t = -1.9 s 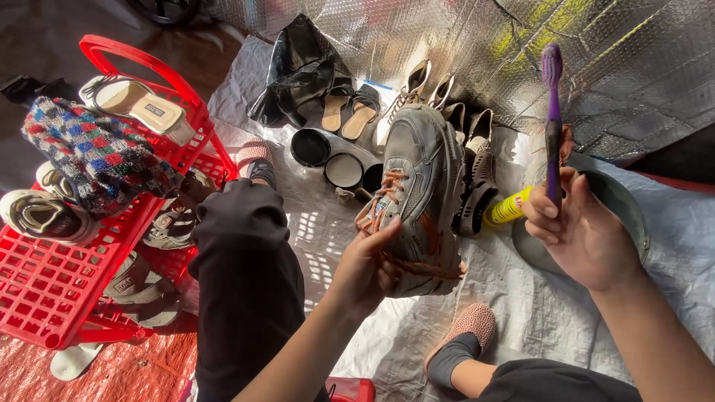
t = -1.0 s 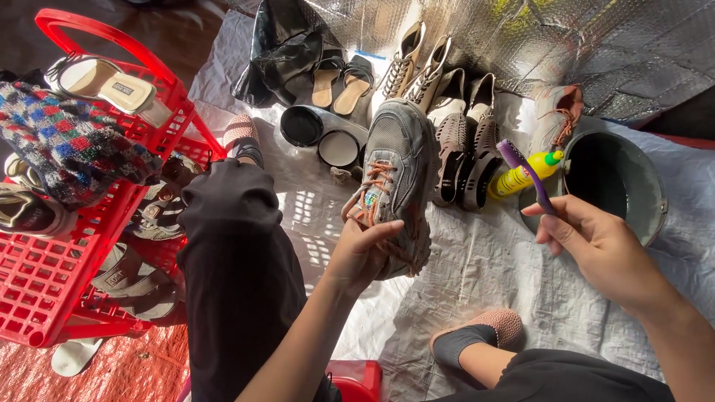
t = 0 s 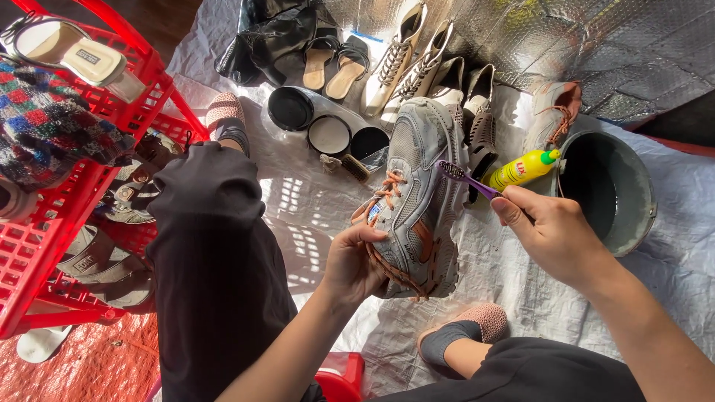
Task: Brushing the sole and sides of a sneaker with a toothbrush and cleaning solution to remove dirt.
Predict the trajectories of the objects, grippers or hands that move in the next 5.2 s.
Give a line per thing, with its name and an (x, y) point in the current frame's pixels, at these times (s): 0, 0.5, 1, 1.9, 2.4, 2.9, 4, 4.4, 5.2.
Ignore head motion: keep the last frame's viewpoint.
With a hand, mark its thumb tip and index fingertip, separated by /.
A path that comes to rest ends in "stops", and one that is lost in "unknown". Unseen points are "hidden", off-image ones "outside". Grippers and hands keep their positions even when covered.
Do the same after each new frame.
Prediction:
gray sneaker with orange laces: (417, 197) (416, 201) (405, 201) (398, 199) (381, 190) (395, 184) (400, 189) (391, 187) (415, 199)
purple toothbrush: (496, 195) (481, 226) (475, 210) (450, 233) (447, 248) (443, 225) (440, 224) (457, 203) (455, 206)
left hand: (384, 239)/(405, 208) (383, 242)/(404, 206) (382, 235)/(396, 208) (375, 218)/(384, 206) (360, 208)/(367, 191) (361, 208)/(380, 197) (355, 194)/(398, 197) (360, 199)/(378, 197) (361, 207)/(390, 207)
right hand: (497, 203)/(515, 229) (481, 235)/(509, 250) (473, 221)/(498, 230) (445, 236)/(476, 252) (454, 253)/(445, 252) (439, 227)/(467, 245) (437, 226)/(464, 240) (457, 208)/(479, 231) (455, 211)/(471, 231)

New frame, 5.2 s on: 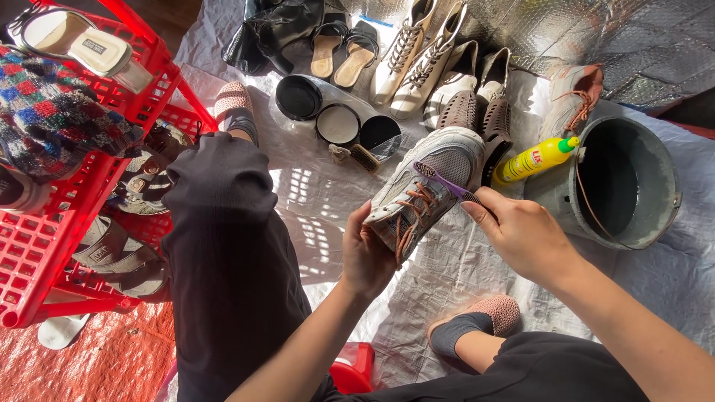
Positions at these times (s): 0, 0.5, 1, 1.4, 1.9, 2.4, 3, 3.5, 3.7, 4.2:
gray sneaker with orange laces: (426, 189) (444, 207) (463, 201) (466, 209) (453, 204) (392, 186) (398, 191) (414, 197) (414, 200) (410, 202)
purple toothbrush: (468, 197) (526, 147) (563, 140) (568, 137) (532, 146) (461, 199) (456, 207) (427, 232) (453, 210) (439, 221)
left hand: (370, 198)/(400, 197) (394, 214)/(410, 213) (422, 234)/(409, 246) (430, 260)/(405, 260) (399, 212)/(425, 210) (384, 201)/(392, 200) (352, 192)/(401, 191) (351, 197)/(401, 197) (354, 193)/(402, 198) (356, 197)/(407, 196)
right hand: (468, 201)/(484, 222) (490, 173)/(505, 164) (519, 165)/(533, 179) (519, 164)/(530, 179) (509, 172)/(518, 156) (473, 215)/(451, 181) (463, 215)/(437, 192) (430, 240)/(402, 220) (456, 212)/(429, 190) (444, 230)/(450, 234)

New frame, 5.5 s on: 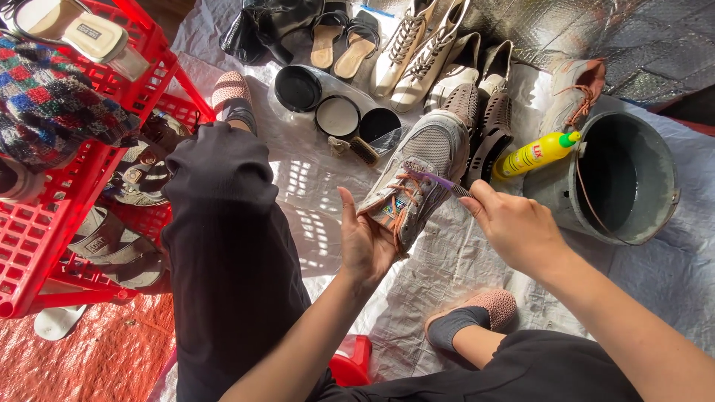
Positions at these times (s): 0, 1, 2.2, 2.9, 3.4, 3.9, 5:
gray sneaker with orange laces: (417, 179) (427, 185) (388, 163) (467, 232) (449, 219) (417, 201) (423, 189)
purple toothbrush: (458, 191) (482, 175) (426, 209) (646, 138) (621, 161) (492, 195) (455, 237)
left hand: (336, 189)/(397, 187) (360, 191)/(415, 190) (344, 183)/(381, 176) (421, 221)/(430, 224) (415, 212)/(423, 210) (377, 193)/(408, 195) (365, 190)/(373, 205)
right hand: (466, 199)/(480, 208) (485, 188)/(504, 192) (423, 230)/(419, 211) (613, 137)/(608, 129) (592, 158)/(586, 152) (495, 193)/(496, 221) (455, 241)/(461, 260)

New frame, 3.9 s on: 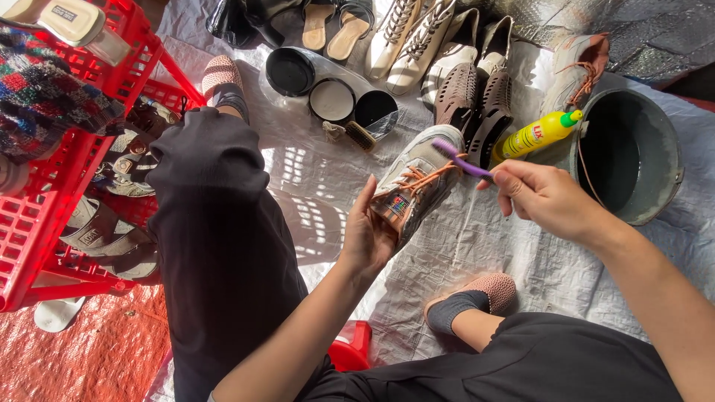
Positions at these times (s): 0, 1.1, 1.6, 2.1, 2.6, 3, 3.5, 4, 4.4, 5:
gray sneaker with orange laces: (416, 184) (421, 171) (407, 173) (395, 181) (394, 192) (392, 187) (394, 185) (390, 205) (375, 220) (360, 217)
purple toothbrush: (493, 176) (455, 220) (499, 161) (503, 153) (469, 197) (459, 213) (471, 191) (506, 164) (440, 145) (373, 98)
left hand: (374, 177)/(406, 179) (361, 174)/(370, 189) (394, 187)/(397, 198) (426, 202)/(433, 211) (427, 214)/(427, 215) (414, 207)/(421, 202) (409, 211)/(419, 216) (407, 217)/(414, 225) (389, 217)/(388, 227) (373, 218)/(359, 229)
right hand: (495, 174)/(497, 202) (454, 224)/(461, 243) (493, 169)/(502, 201) (497, 150)/(510, 184) (460, 195)/(484, 225) (451, 213)/(472, 238) (455, 189)/(484, 218) (499, 167)/(512, 180) (448, 154)/(448, 147) (375, 94)/(378, 98)

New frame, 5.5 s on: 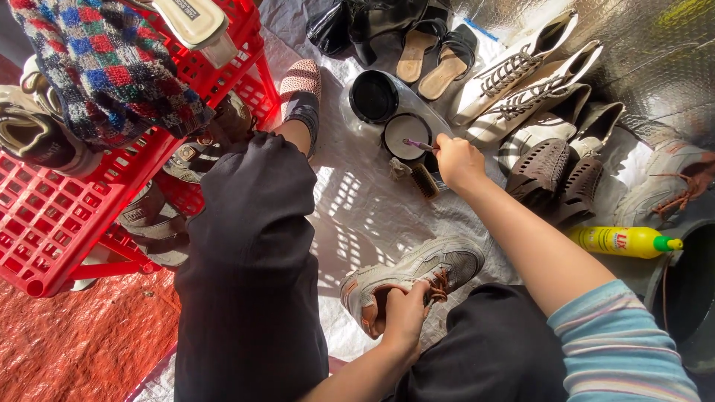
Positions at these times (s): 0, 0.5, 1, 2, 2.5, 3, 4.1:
gray sneaker with orange laces: (411, 280) (412, 281) (412, 281) (483, 267) (494, 279) (491, 278) (477, 275)
purple toothbrush: (436, 150) (435, 148) (437, 142) (633, 307) (654, 343) (600, 312) (538, 314)
left hand: (426, 286)/(408, 297) (427, 287)/(410, 299) (430, 288)/(410, 302) (486, 292)/(465, 309) (496, 297)/(501, 310) (500, 307)/(477, 329) (497, 312)/(510, 298)
right hand: (441, 148)/(441, 153) (444, 148)/(443, 150) (441, 145)/(441, 146) (677, 355)/(646, 331) (697, 390)/(667, 366) (625, 366)/(615, 341) (568, 373)/(554, 346)

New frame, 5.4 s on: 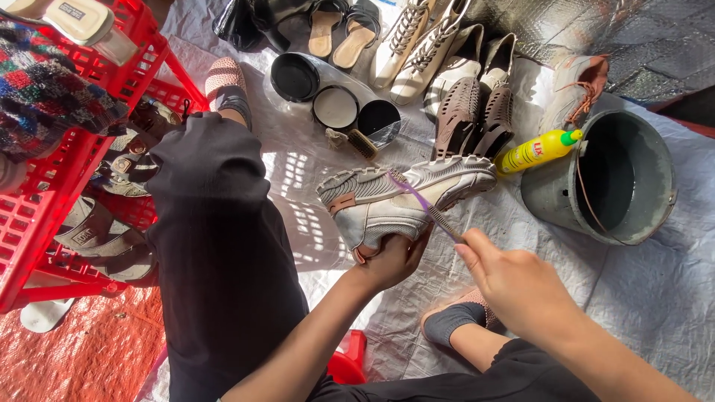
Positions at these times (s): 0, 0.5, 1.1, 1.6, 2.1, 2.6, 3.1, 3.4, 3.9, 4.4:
gray sneaker with orange laces: (399, 203) (403, 206) (387, 196) (381, 197) (378, 193) (379, 193) stops
purple toothbrush: (436, 216) (435, 223) (430, 223) (486, 177) (489, 173) (468, 185) (440, 207) (447, 209) (473, 185) (463, 188)
left hand: (405, 237)/(421, 228) (431, 240)/(428, 238) (392, 225)/(415, 215) (391, 230)/(407, 217) (390, 228)/(405, 210) (392, 227)/(408, 213) (393, 227)/(410, 215) (389, 228)/(407, 215) (381, 221)/(396, 204) (391, 230)/(404, 220)
right hand: (462, 253)/(475, 258) (459, 259)/(473, 265) (467, 257)/(482, 259) (496, 214)/(508, 236) (494, 211)/(510, 230) (492, 214)/(497, 243) (475, 228)/(482, 254) (486, 233)/(491, 259) (497, 217)/(502, 253) (487, 225)/(494, 238)

